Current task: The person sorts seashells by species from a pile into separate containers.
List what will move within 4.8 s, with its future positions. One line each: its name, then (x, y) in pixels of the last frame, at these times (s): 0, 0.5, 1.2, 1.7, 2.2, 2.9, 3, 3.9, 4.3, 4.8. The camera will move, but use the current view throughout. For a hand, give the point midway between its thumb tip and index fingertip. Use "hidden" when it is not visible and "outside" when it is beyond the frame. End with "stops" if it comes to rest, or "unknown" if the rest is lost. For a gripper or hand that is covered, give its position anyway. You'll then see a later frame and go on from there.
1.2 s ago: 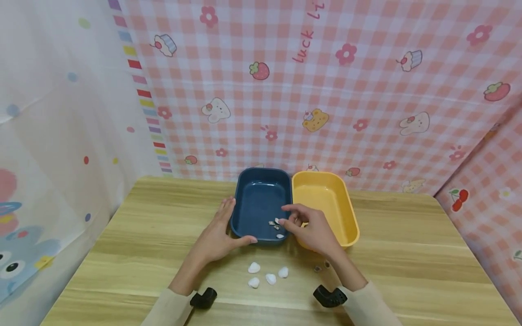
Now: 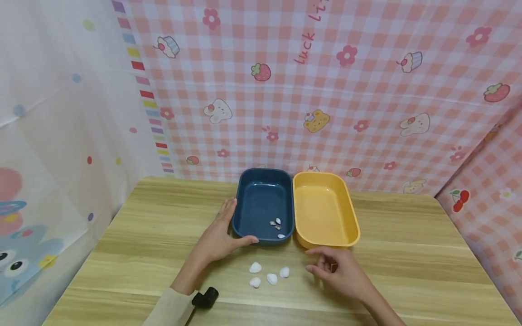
small gray-white spiral seashell: (318, 268) (318, 268) (319, 271) (318, 270) (318, 270) (312, 257) (310, 253) (293, 221) (284, 217) (276, 212)
right hand: (303, 258) (311, 268) (312, 267) (313, 266) (312, 266) (307, 255) (306, 252) (289, 221) (281, 215) (273, 210)

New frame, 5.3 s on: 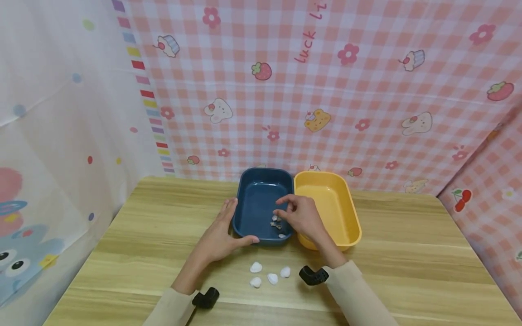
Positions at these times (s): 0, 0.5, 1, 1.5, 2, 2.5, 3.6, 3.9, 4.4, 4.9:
small brown spiral seashell: (329, 264) (329, 264) (329, 264) (329, 264) (329, 264) (329, 264) (328, 266) (328, 266) (325, 267) (319, 258)
right hand: (273, 206) (283, 210) (299, 225) (305, 243) (312, 258) (319, 264) (322, 262) (322, 262) (321, 263) (316, 257)

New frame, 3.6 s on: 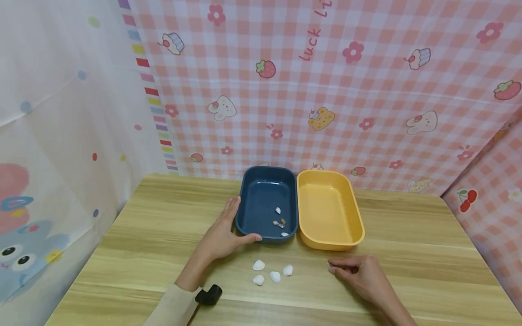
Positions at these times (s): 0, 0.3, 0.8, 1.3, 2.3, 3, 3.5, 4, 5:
small brown spiral seashell: (331, 265) (331, 265) (328, 266) (322, 256) (295, 223) (282, 211) (279, 210) (280, 212) (284, 215)
right hand: (325, 261) (325, 261) (324, 262) (318, 255) (292, 224) (280, 211) (276, 208) (277, 204) (287, 227)

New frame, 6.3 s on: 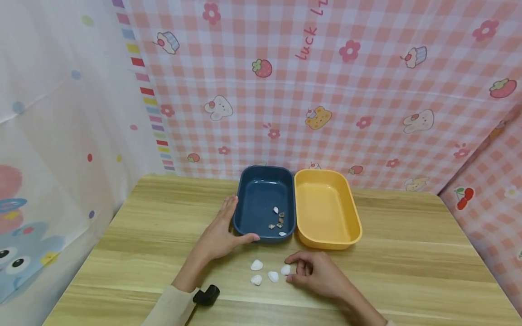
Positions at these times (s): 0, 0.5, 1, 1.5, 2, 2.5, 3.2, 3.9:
white clam shell: (285, 270) (286, 270) (288, 264) (293, 244) (300, 226) (309, 216) (312, 229) (312, 229)
right hand: (284, 267) (284, 269) (287, 262) (292, 244) (298, 226) (306, 216) (311, 212) (298, 226)

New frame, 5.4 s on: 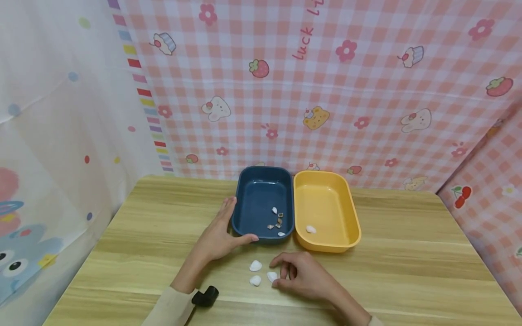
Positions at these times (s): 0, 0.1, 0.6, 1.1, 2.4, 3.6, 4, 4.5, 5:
white clam shell: (272, 276) (272, 276) (272, 277) (272, 276) (283, 254) (317, 219) (323, 214) (320, 224) (320, 224)
right hand: (270, 273) (270, 273) (270, 274) (270, 274) (281, 253) (314, 220) (319, 215) (320, 211) (311, 219)

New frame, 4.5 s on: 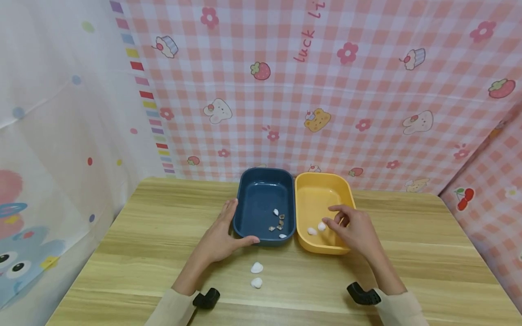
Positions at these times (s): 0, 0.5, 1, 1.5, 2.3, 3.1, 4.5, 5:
white clam shell: (257, 283) (257, 283) (257, 283) (257, 283) (257, 283) (256, 282) (274, 255) (293, 235)
right hand: (322, 213) (312, 221) (295, 231) (278, 249) (259, 273) (257, 278) (273, 253) (291, 235)

